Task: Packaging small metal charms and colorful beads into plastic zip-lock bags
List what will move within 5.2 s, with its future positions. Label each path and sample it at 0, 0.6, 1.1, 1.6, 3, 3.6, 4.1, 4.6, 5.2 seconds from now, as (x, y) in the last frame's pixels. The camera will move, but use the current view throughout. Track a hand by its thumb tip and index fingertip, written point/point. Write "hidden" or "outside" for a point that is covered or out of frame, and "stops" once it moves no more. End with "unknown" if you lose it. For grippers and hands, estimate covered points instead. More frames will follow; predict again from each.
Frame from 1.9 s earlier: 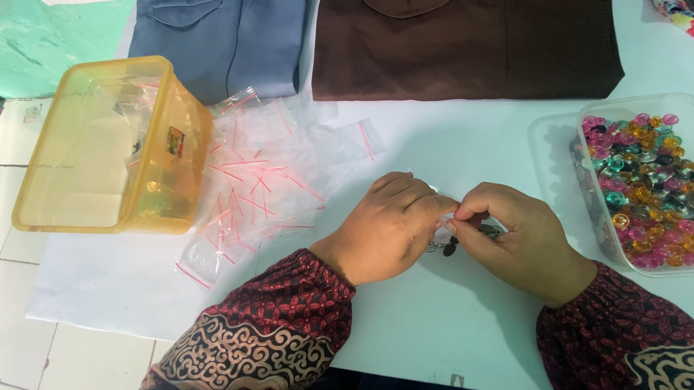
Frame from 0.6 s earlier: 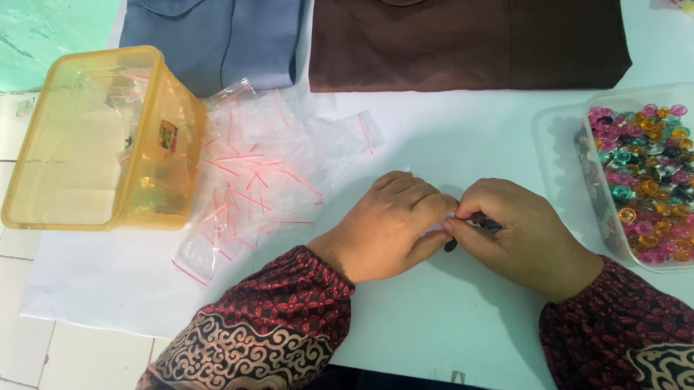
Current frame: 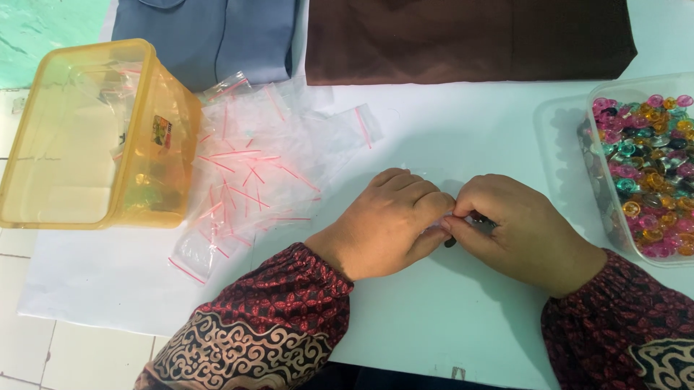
small clear zip-lock bag: (445, 220) (450, 194) (450, 194) (449, 194) (448, 194) (447, 195) (447, 194) (446, 194) (448, 216)
left hand: (446, 227)/(444, 213) (444, 227)/(442, 215) (443, 232)/(438, 217) (443, 234)/(435, 220) (441, 239)/(430, 227) (441, 239)/(433, 228) (440, 236)/(435, 226) (437, 228)/(431, 218) (430, 223)/(442, 207)
right hand: (449, 222)/(460, 229) (446, 225)/(462, 230) (445, 226)/(465, 232) (443, 228)/(465, 234) (441, 230)/(466, 237) (441, 232)/(467, 239) (443, 230)/(467, 237) (445, 225)/(464, 235) (456, 214)/(466, 222)

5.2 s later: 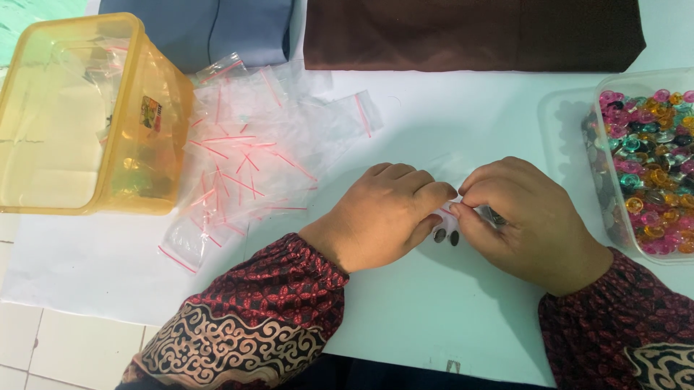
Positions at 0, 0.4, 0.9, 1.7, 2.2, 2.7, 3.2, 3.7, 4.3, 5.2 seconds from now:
small clear zip-lock bag: (449, 208) (449, 197) (447, 206) (453, 188) (453, 191) (453, 191) (452, 192) (451, 191) (453, 188) (452, 184)
left hand: (431, 214)/(443, 198) (422, 214)/(440, 197) (423, 211)/(439, 197) (435, 219)/(440, 209) (437, 224)/(441, 212) (440, 227)/(443, 216) (436, 229)/(443, 219) (435, 231)/(433, 223) (427, 226)/(427, 224) (429, 227)/(428, 221)
right hand: (457, 206)/(468, 214) (450, 231)/(465, 232) (443, 266)/(460, 251) (446, 225)/(451, 228) (444, 226)/(450, 227) (443, 227)/(455, 232) (440, 228)/(459, 238) (437, 233)/(459, 244) (435, 238)/(451, 241) (435, 239)/(447, 239)

